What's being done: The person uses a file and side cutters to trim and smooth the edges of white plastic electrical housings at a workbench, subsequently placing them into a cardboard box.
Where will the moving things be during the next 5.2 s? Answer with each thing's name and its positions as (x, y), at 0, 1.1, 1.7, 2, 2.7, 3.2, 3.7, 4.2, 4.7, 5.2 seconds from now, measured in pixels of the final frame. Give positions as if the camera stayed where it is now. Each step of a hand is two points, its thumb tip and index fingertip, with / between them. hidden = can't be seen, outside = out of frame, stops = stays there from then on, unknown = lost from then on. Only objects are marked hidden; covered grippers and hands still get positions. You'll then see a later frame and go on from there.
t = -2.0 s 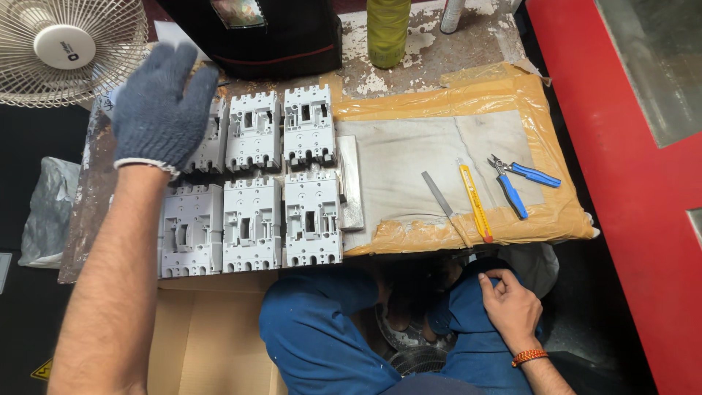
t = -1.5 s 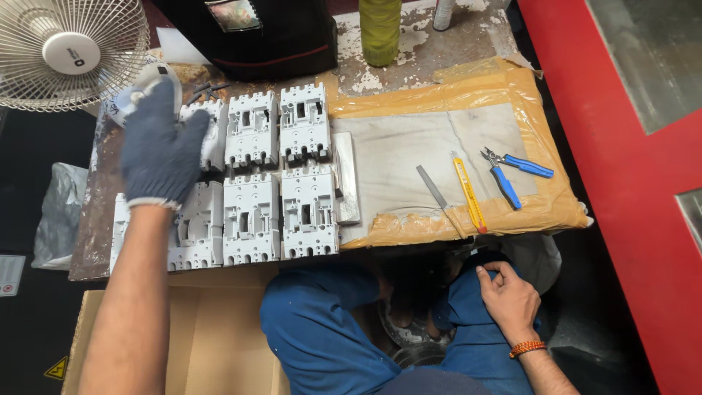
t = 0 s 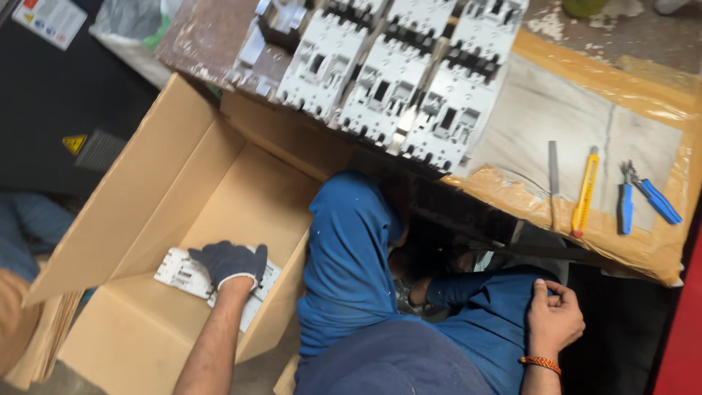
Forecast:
white plastic electrical housing: (321, 65) (230, 154) (184, 239) (194, 239) (193, 246) (194, 243) (196, 236) (226, 234) stops
left hand: (261, 245)/(232, 249) (251, 134)/(166, 114) (198, 221)/(137, 239) (230, 219)/(221, 218) (229, 224)/(222, 231) (240, 228)/(224, 232) (234, 218)/(227, 221) (421, 234)/(418, 232) (477, 278)/(470, 262) (473, 288)/(466, 270)
right hand: (538, 282)/(547, 287) (537, 278)/(545, 285) (533, 275)/(538, 285) (536, 281)/(542, 287) (538, 284)/(543, 289) (537, 282)/(542, 288) (537, 275)/(542, 281) (555, 291)/(561, 297) (572, 299)/(574, 305) (577, 302)/(577, 308)

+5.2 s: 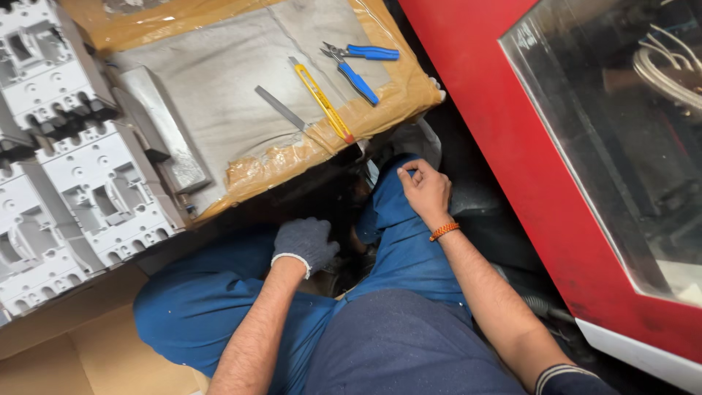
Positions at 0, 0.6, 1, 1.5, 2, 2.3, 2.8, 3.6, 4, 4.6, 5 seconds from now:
left hand: (336, 245)/(322, 236) (336, 243)/(324, 235) (335, 244)/(321, 236) (329, 243)/(319, 235) (329, 242)/(318, 236) (330, 242)/(319, 235) (327, 244)/(317, 236) (319, 236)/(305, 230) (313, 231)/(299, 224) (311, 228)/(299, 221) (322, 228)/(303, 222)
right hand: (400, 169)/(406, 172) (399, 188)/(408, 180) (408, 205)/(409, 202) (386, 207)/(384, 200) (384, 166)/(386, 167) (387, 210)/(389, 193) (370, 211)/(372, 211) (372, 261)/(384, 248) (308, 295)/(301, 308) (307, 304)/(298, 289) (399, 231)/(396, 221)

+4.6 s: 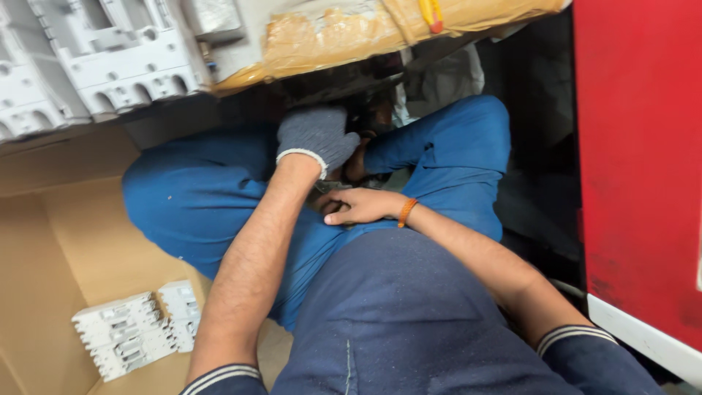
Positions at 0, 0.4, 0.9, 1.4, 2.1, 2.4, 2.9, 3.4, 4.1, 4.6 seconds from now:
left hand: (353, 139)/(340, 128) (369, 142)/(347, 130) (367, 144)/(348, 132) (367, 152)/(347, 136) (370, 157)/(356, 140) (367, 159)/(353, 143) (368, 159)/(352, 142) (370, 161)/(355, 146) (371, 163)/(357, 149) (369, 168)/(353, 153)
right hand: (326, 222)/(316, 205) (453, 169)/(450, 158) (481, 249)/(479, 253) (481, 289)/(487, 291) outside/(488, 370) (497, 366)/(480, 343) outside/(500, 374) outside/(562, 375) outside/(431, 367) outside/(505, 380)

